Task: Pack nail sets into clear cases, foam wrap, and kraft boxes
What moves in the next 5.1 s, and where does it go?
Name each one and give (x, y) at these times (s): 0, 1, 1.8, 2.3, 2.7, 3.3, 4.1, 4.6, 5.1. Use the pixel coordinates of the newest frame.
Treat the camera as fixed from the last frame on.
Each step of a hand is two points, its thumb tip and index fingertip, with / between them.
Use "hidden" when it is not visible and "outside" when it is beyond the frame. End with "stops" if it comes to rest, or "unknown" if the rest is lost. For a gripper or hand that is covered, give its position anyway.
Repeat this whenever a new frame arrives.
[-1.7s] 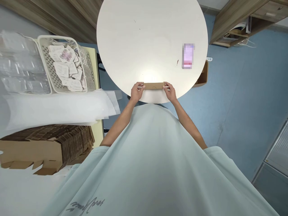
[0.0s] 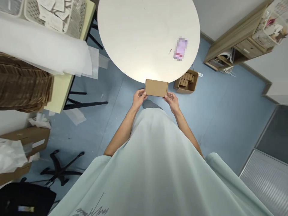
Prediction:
small kraft cardboard box: (156, 88) (212, 100) (214, 80) (207, 77) (198, 81) (189, 83) stops
left hand: (146, 91)/(145, 91) (200, 100)/(199, 99) (210, 86)/(208, 84) (206, 83)/(206, 82) unknown
right hand: (164, 95)/(166, 94) (219, 106)/(216, 106) (214, 85)/(216, 85) unknown

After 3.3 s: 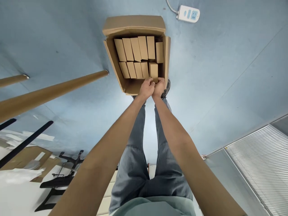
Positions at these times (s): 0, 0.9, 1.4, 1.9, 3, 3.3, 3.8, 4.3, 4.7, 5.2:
left hand: (153, 84)/(154, 80) (156, 100)/(161, 100) outside unknown
right hand: (154, 81)/(156, 78) (156, 96)/(157, 93) outside/(182, 177) unknown

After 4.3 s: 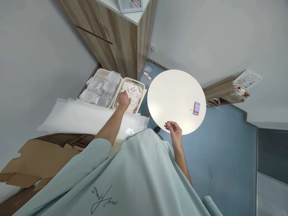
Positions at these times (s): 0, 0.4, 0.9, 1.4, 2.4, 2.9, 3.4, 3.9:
white card with pink press-on nails: hidden (136, 98) (169, 115) (175, 118) (174, 116) (175, 119) (172, 118) (174, 115)
left hand: (133, 98)/(127, 92) (142, 99)/(136, 93) (168, 112)/(168, 107) (172, 114)/(174, 110) (172, 116)/(167, 109) (175, 119)/(173, 110) (175, 119)/(171, 110) (172, 118)/(167, 109)
right hand: (168, 123)/(167, 123) (170, 117)/(168, 117) (171, 121)/(170, 117) (173, 125)/(173, 124) (181, 118)/(178, 121) (180, 119)/(176, 124) (176, 120)/(174, 121) (177, 118)/(175, 119)

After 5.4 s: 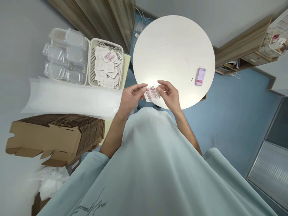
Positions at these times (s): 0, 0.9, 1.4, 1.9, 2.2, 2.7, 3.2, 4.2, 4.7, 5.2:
white card with pink press-on nails: (152, 94) (154, 91) (155, 86) (157, 87) (157, 90) (155, 86) (157, 87) (154, 87) (156, 88) (157, 92)
left hand: (149, 88)/(147, 86) (149, 93)/(153, 94) (158, 96)/(149, 83) (152, 90)/(149, 86) (153, 98)/(158, 92) (158, 97)/(153, 84) (151, 88)/(148, 88) (150, 97)/(146, 78) (153, 93)/(149, 84) (151, 89)/(149, 93)
right hand: (157, 88)/(156, 82) (158, 90)/(158, 86) (161, 87)/(160, 87) (164, 84)/(163, 86) (162, 85)/(159, 87) (155, 88)/(157, 88) (162, 87)/(162, 88) (158, 94)/(156, 90) (161, 91)/(158, 90) (154, 101)/(157, 84)

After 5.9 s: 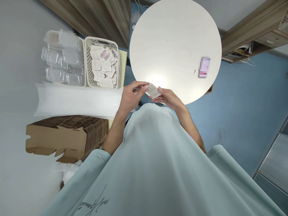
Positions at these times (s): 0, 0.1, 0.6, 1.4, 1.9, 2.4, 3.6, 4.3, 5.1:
white card with pink press-on nails: (153, 91) (153, 91) (150, 91) (149, 87) (145, 88) (149, 88) stops
clear hinged plastic case: (72, 56) (72, 56) (72, 56) (72, 56) (72, 56) (72, 56) (72, 58) (144, 86) (170, 94)
left hand: (151, 86)/(150, 85) (151, 85)/(150, 86) (144, 92)/(144, 85) (140, 90)/(143, 84) (116, 85)/(115, 80) (84, 77)/(79, 74) (87, 63)/(67, 49) (149, 92)/(143, 79) (175, 101)/(168, 90)
right hand: (157, 86)/(152, 95) (156, 89)/(152, 94) (149, 96)/(146, 86) (150, 92)/(148, 81) (141, 91)/(140, 79) (117, 91)/(114, 78) (109, 89)/(115, 80) (145, 90)/(145, 78) (174, 97)/(168, 87)

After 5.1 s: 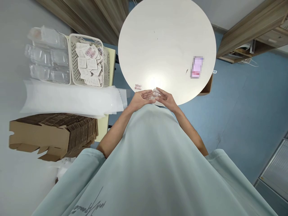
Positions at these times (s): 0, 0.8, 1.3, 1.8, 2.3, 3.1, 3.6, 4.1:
white card with pink press-on nails: (138, 87) (138, 87) hidden hidden hidden (140, 86) (147, 88) (142, 87)
clear hinged plastic case: (154, 95) (142, 95) (135, 91) (135, 86) (125, 87) (109, 93) (118, 91) (133, 88)
left hand: (157, 102)/(154, 90) (138, 95)/(142, 92) (128, 83)/(134, 86) (129, 83)/(134, 81) (119, 85)/(123, 83) (102, 92)/(106, 90) (113, 89)/(116, 87) (128, 87)/(131, 84)
right hand: (155, 98)/(154, 87) (148, 99)/(147, 86) (141, 103)/(144, 95) (136, 101)/(141, 95) (135, 95)/(139, 92) (141, 90)/(142, 84) (148, 89)/(149, 86) (140, 88)/(145, 83)

